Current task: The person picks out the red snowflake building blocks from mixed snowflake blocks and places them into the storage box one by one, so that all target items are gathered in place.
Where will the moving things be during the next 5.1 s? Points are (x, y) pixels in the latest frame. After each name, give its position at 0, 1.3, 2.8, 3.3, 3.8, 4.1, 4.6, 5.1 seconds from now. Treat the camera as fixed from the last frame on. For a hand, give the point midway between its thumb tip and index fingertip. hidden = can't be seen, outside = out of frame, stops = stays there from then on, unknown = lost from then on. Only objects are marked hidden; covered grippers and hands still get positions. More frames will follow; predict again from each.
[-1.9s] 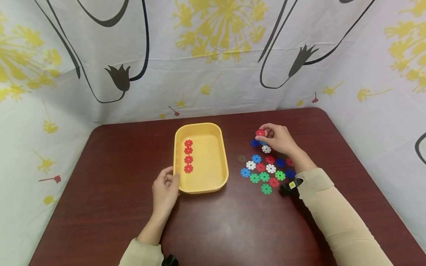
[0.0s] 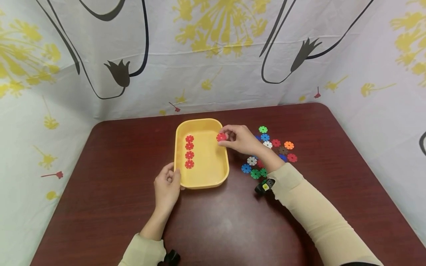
red snowflake block: (222, 137) (198, 147) (189, 174) stops
right hand: (223, 139) (200, 150) (193, 171) (199, 152) (215, 145) (223, 143) (237, 140) (250, 137)

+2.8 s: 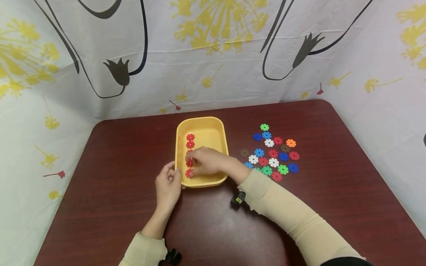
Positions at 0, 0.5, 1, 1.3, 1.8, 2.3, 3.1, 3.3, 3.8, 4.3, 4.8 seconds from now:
right hand: (193, 170) (199, 151) (216, 143) (224, 142) (238, 138) (252, 136) (276, 134) (279, 137) (281, 143) stops

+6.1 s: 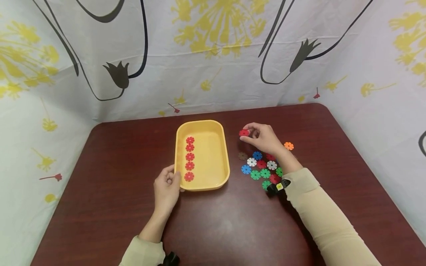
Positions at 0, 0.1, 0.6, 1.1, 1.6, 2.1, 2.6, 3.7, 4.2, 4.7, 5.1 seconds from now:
red snowflake block: (244, 133) (242, 133) (229, 130) (212, 130) (205, 130) (202, 134) hidden (210, 137) stops
right hand: (245, 134) (244, 134) (230, 131) (214, 131) (206, 131) (203, 136) (206, 138) (230, 123) (243, 133) (255, 140) (263, 145)

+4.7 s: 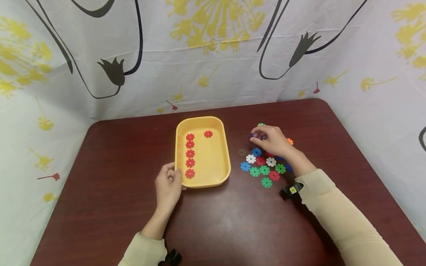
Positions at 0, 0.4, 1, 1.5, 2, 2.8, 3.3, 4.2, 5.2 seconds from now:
red snowflake block: (270, 155) (270, 155) (270, 155) (270, 151) (270, 148) (261, 138) (246, 135) (225, 131) (202, 135)
right hand: (255, 137) (262, 142) (273, 149) (275, 153) (275, 150) (263, 141) (248, 137) (227, 134) (204, 137)

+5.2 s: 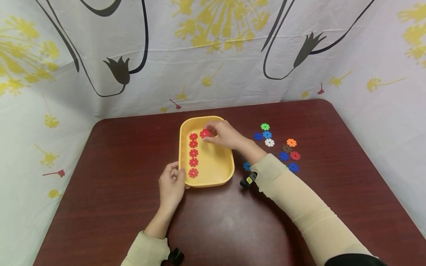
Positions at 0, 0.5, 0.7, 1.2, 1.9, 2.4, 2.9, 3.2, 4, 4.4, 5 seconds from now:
red snowflake block: (206, 134) (203, 141) (205, 142) stops
right hand: (207, 136) (206, 142) (207, 141) (206, 129) (205, 131) (213, 131) (233, 132) (241, 135) (258, 148) (265, 159) (269, 162)

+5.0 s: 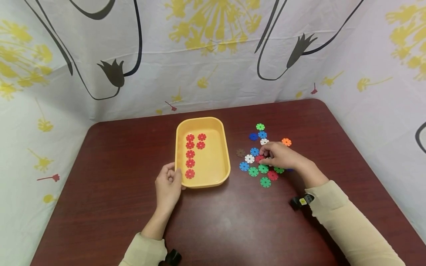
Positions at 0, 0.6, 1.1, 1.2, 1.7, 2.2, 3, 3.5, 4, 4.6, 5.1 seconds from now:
red snowflake block: (260, 159) (261, 156) (263, 156) (261, 153) (247, 146) (235, 140) (214, 141) (203, 143) (197, 146) (199, 149) (200, 154)
right hand: (264, 161) (265, 157) (264, 159) (262, 157) (249, 149) (237, 143) (216, 144) (205, 145) (198, 147) (202, 152) (203, 153)

